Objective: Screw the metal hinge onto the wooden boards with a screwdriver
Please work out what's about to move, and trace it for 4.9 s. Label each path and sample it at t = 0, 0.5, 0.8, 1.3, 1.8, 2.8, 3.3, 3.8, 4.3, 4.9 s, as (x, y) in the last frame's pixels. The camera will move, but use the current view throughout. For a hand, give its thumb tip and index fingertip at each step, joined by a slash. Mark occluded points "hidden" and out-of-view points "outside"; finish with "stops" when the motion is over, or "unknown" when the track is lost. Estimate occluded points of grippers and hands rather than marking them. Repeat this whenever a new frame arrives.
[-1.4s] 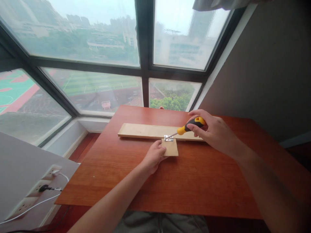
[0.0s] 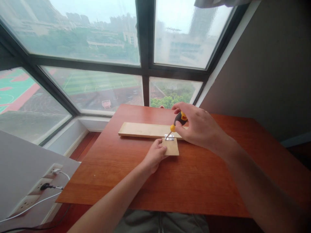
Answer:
yellow and black screwdriver: (175, 124) (175, 124) (174, 123) (174, 123) (175, 123) (178, 125) (183, 126) (184, 126) stops
right hand: (177, 121)/(172, 111) (174, 118)/(172, 111) (178, 120)/(172, 110) (175, 118)/(172, 110) (173, 115)/(173, 109) (177, 116)/(176, 112) (183, 117)/(184, 115) (185, 116)/(185, 119) (187, 116)/(186, 117) (188, 117)/(185, 121)

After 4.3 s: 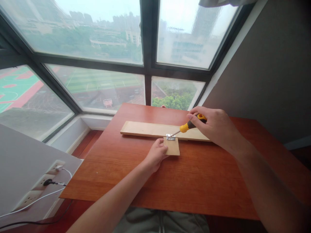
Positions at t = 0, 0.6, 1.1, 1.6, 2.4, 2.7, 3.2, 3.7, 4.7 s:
right hand: (190, 116)/(189, 117) (192, 117)/(189, 121) (192, 118)/(191, 119) (192, 119)/(192, 114) (195, 124)/(191, 115) (193, 117)/(194, 118) (193, 121)/(193, 113) (189, 119)/(188, 114) (189, 118)/(190, 118)

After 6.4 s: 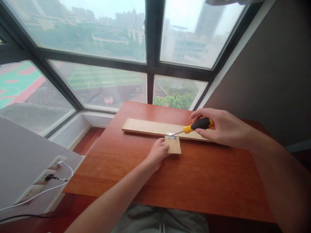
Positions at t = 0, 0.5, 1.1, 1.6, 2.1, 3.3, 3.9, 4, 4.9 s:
yellow and black screwdriver: (192, 127) (193, 127) (190, 124) (189, 123) (187, 123) (189, 122) (187, 121) (188, 121) (195, 125)
right hand: (196, 130)/(191, 121) (199, 128)/(193, 117) (197, 125)/(193, 114) (194, 121)/(191, 115) (189, 120)/(189, 109) (192, 117)/(193, 113) (188, 113)/(191, 111) (190, 115)/(192, 110) (188, 114)/(190, 112)

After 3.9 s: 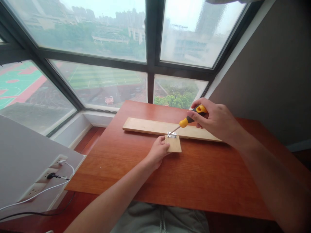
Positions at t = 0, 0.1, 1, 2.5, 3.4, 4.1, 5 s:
yellow and black screwdriver: (188, 120) (188, 120) (195, 124) (190, 126) (191, 134) (191, 135) (197, 144)
metal screw: hidden hidden (168, 136) hidden (169, 135) (169, 136) (190, 147)
right hand: (188, 112)/(191, 110) (190, 114)/(192, 109) (188, 113)/(190, 111) (174, 135)/(171, 138) (171, 135)/(173, 136) (172, 137)/(168, 136) (194, 145)/(192, 146)

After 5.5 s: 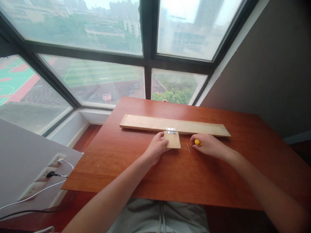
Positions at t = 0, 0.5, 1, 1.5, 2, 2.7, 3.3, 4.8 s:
yellow and black screwdriver: (199, 143) (196, 144) (192, 144) (212, 124) (189, 114) (186, 115) (182, 115) (190, 119)
right hand: (195, 145)/(193, 146) (191, 146)/(195, 149) (188, 145)/(190, 147) (204, 108)/(202, 105) (188, 97)/(189, 96) (184, 98)/(185, 98) (177, 105)/(183, 102) (187, 113)/(187, 110)

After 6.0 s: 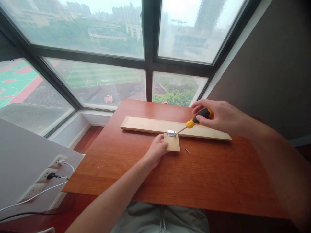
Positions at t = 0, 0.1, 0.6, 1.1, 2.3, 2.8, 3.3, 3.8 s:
yellow and black screwdriver: (194, 121) (195, 121) (197, 124) (198, 123) (200, 124) (200, 125) (199, 126) (197, 124)
right hand: (197, 118)/(192, 111) (198, 119)/(192, 110) (201, 123)/(195, 114) (198, 115)/(196, 114) (203, 116)/(200, 116) (204, 125)/(199, 117) (206, 129)/(197, 117) (202, 127)/(196, 116)

